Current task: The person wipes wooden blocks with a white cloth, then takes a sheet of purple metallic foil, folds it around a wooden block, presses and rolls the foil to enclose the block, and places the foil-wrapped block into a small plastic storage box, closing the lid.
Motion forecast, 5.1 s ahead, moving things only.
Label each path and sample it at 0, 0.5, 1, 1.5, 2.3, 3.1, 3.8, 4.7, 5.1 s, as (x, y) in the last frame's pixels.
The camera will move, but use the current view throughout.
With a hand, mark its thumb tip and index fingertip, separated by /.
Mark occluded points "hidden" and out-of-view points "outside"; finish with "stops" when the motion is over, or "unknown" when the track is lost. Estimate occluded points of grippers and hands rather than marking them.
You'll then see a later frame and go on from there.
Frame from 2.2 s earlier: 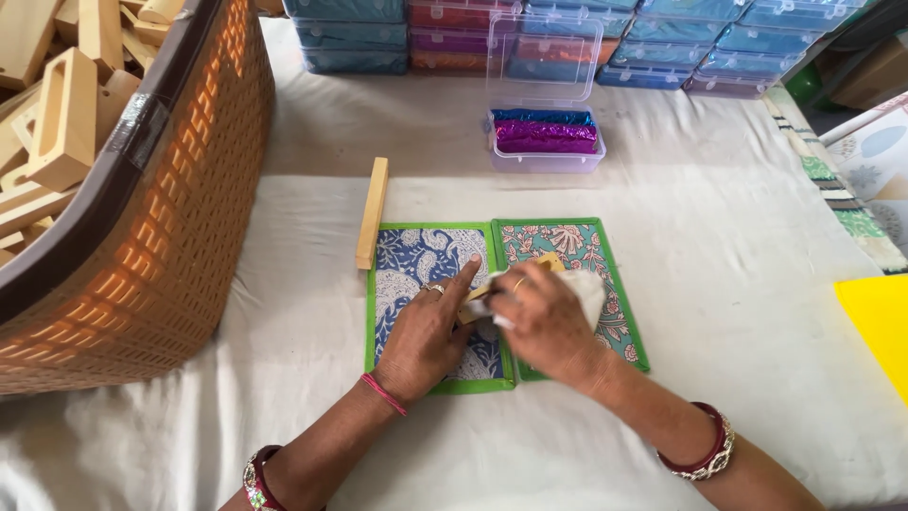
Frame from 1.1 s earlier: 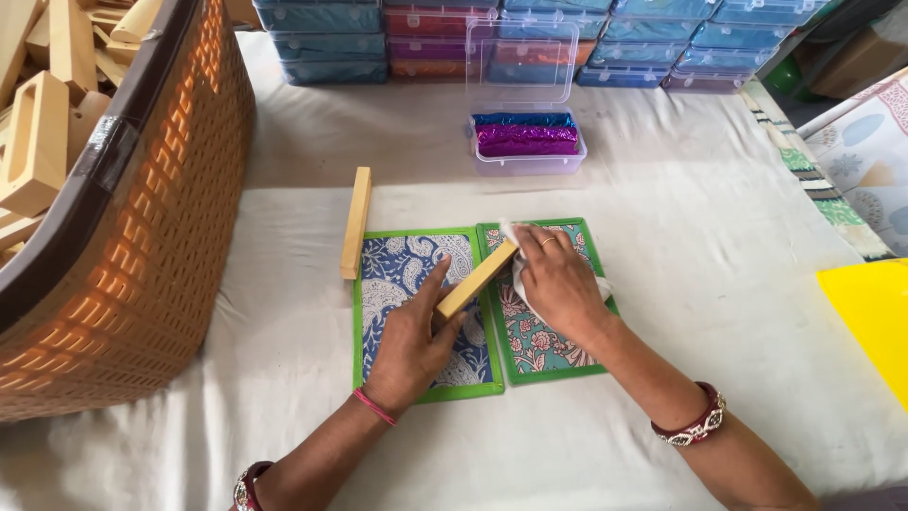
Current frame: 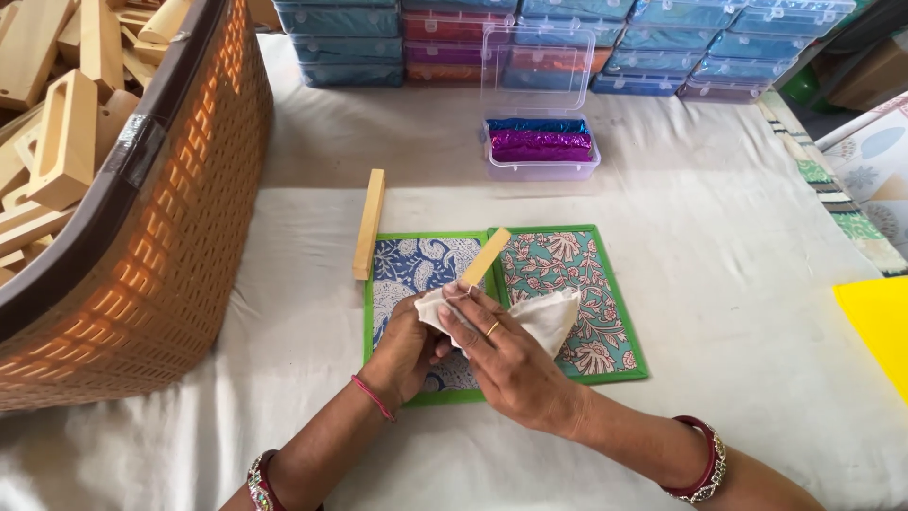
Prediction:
slotted wooden block: (474, 273) (479, 302) (474, 291) (476, 288) (471, 279) (496, 292) (449, 270) (471, 283) (456, 283)
white cloth: (528, 318) (535, 296) (533, 287) (555, 328) (504, 333) (534, 298) (509, 363) (553, 354) (497, 344)
left hand: (442, 301)/(457, 304) (458, 294)/(467, 320) (453, 290)/(469, 316) (451, 291)/(473, 295) (444, 287)/(465, 274) (470, 303)/(495, 303) (427, 281)/(451, 301) (439, 286)/(464, 279) (438, 280)/(465, 283)
right hand: (473, 346)/(443, 301) (533, 273)/(520, 234) (516, 272)/(521, 254) (487, 339)/(473, 312) (500, 342)/(484, 318) (537, 268)/(535, 222) (469, 363)/(458, 317) (479, 349)/(462, 329) (466, 365)/(442, 350)

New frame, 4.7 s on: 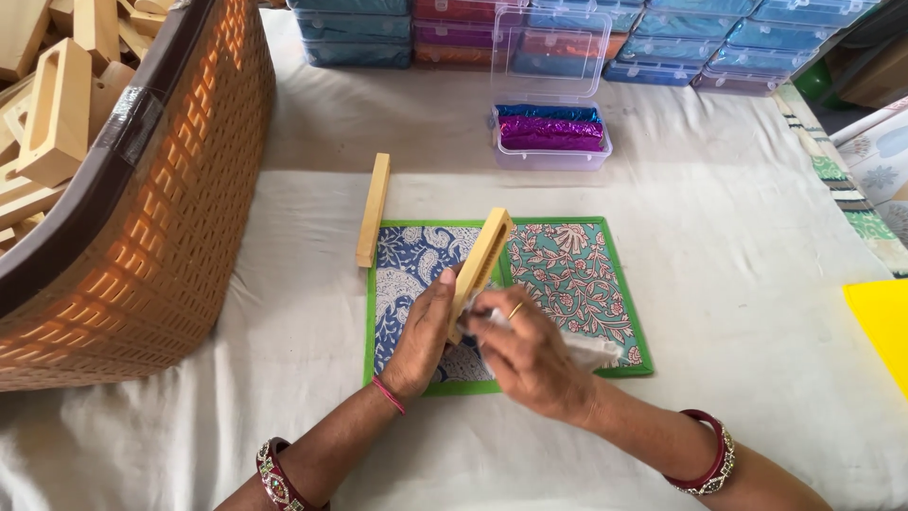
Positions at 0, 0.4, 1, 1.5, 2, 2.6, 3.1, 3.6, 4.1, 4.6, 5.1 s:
slotted wooden block: (478, 271) (463, 271) (488, 277) (496, 296) (496, 284) (468, 283) (480, 300) (472, 285) (449, 280) (471, 285) (474, 286)
white cloth: (560, 345) (504, 334) (504, 340) (549, 311) (519, 325) (496, 351) (525, 323) (497, 343) (547, 314) (539, 252) (475, 319)
left hand: (446, 273)/(470, 266) (445, 267)/(471, 271) (449, 273)/(479, 309) (487, 307)/(497, 297) (476, 292)/(487, 282) (445, 268)/(474, 281) (464, 277)/(493, 304) (449, 266)/(479, 286) (435, 262)/(455, 261) (447, 265)/(474, 250) (436, 262)/(477, 256)
right hand: (485, 338)/(468, 317) (471, 354)/(448, 339) (491, 328)/(468, 305) (544, 251)/(528, 235) (515, 279)/(515, 245) (478, 351)/(462, 322) (514, 274)/(505, 237) (489, 323)/(463, 303) (537, 337)/(517, 255) (527, 274)/(530, 221) (487, 347)/(469, 301)

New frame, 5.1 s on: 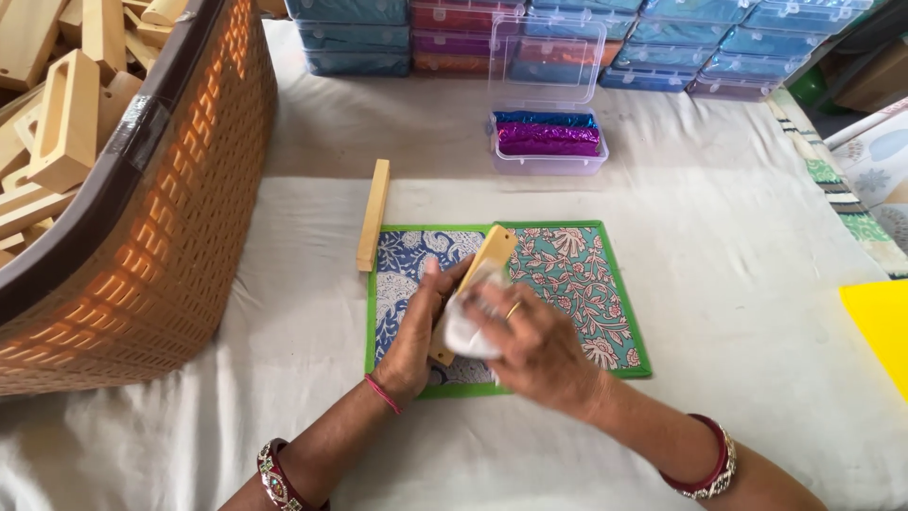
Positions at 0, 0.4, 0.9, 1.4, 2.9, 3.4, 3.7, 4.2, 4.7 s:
slotted wooden block: (472, 288) (469, 296) (467, 315) (476, 302) (465, 274) (455, 267) (479, 283) (492, 302) (489, 284)
white cloth: (474, 321) (521, 264) (501, 294) (526, 260) (466, 338) (496, 316) (492, 306) (551, 277) (653, 217)
left hand: (434, 265)/(476, 259) (453, 281)/(476, 273) (483, 301)/(493, 306) (466, 283)/(484, 318) (439, 269)/(464, 292) (437, 269)/(464, 274) (457, 282)/(477, 306) (478, 290)/(490, 325) (484, 317)/(474, 266)
right hand: (486, 349)/(467, 303) (516, 281)/(519, 234) (504, 308)/(495, 270) (521, 285)/(507, 256) (480, 375)/(448, 371) (498, 348)/(474, 334) (493, 331)/(472, 323) (554, 256)/(531, 239) (638, 208)/(661, 182)

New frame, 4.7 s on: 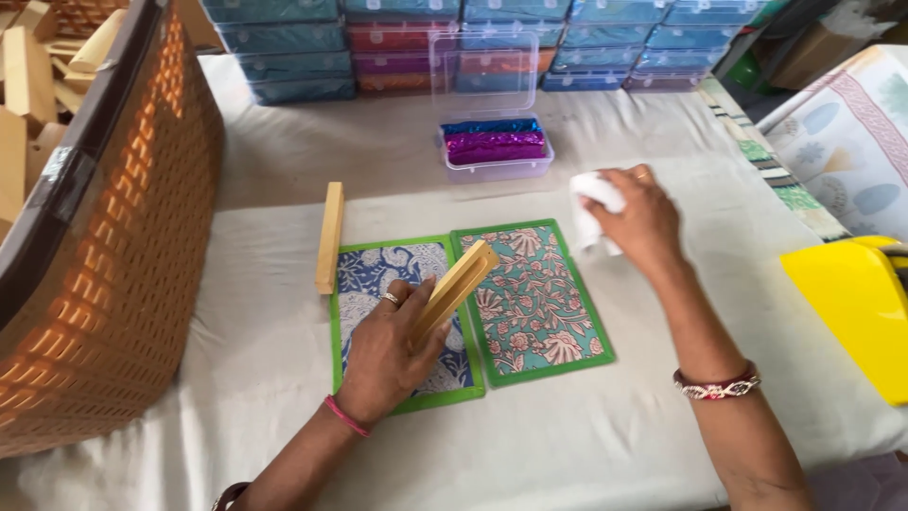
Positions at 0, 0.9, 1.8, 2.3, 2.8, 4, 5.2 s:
slotted wooden block: (451, 292) (467, 297) (468, 306) (469, 308) (481, 283) (484, 272) (477, 265)
wooden block with small holes: (329, 237) (328, 234) (468, 286) (468, 294) (476, 270) (483, 257) (473, 258)
white cloth: (596, 210) (703, 233) stops
left hand: (445, 325)/(431, 277) (347, 264)/(312, 250) (366, 247)/(398, 244) (376, 263)/(409, 249) (371, 264)/(397, 244) (401, 273)/(409, 252) (387, 270)/(395, 250)
right hand: (585, 203)/(603, 176) (760, 193)/(768, 192) (499, 292)/(482, 264) (498, 306)/(476, 272) (501, 291)/(484, 253) (537, 280)/(521, 235) (526, 274)/(517, 236)

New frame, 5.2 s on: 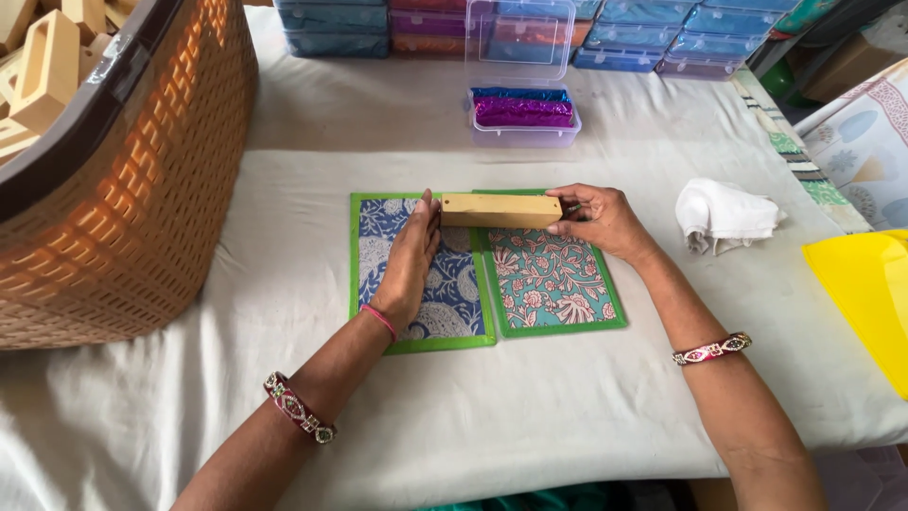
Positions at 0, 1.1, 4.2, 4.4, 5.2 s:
purple metallic foil sheet: hidden hidden outside outside (410, 318)
left hand: (418, 205)/(424, 195) (423, 199)/(435, 196) outside outside (375, 248)/(399, 246)
right hand: (550, 231)/(544, 194) (555, 227)/(554, 176) unknown

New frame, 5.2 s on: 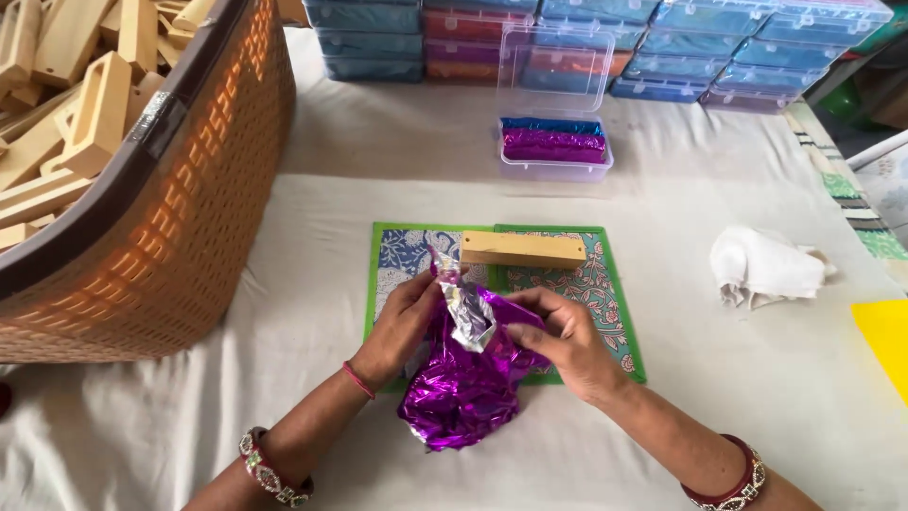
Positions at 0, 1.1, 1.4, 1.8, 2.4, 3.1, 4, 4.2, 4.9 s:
purple metallic foil sheet: (465, 355) (499, 282) (515, 292) (463, 231) (454, 253) (413, 269) (484, 247) (473, 260) (470, 355)
left hand: (442, 280)/(464, 278) (417, 235)/(439, 238) (430, 243)/(451, 252) (363, 221)/(380, 217) (346, 210)/(366, 217) (492, 323)/(478, 252) (362, 206)/(377, 219) (364, 208)/(382, 217) (368, 230)/(368, 232)
right hand: (513, 333)/(499, 307) (554, 321)/(540, 285) (545, 336)/(538, 292) (562, 297)/(559, 290) (561, 295)/(589, 257) (521, 300)/(519, 292) (578, 299)/(562, 256) (551, 365)/(544, 270) (554, 338)/(550, 328)

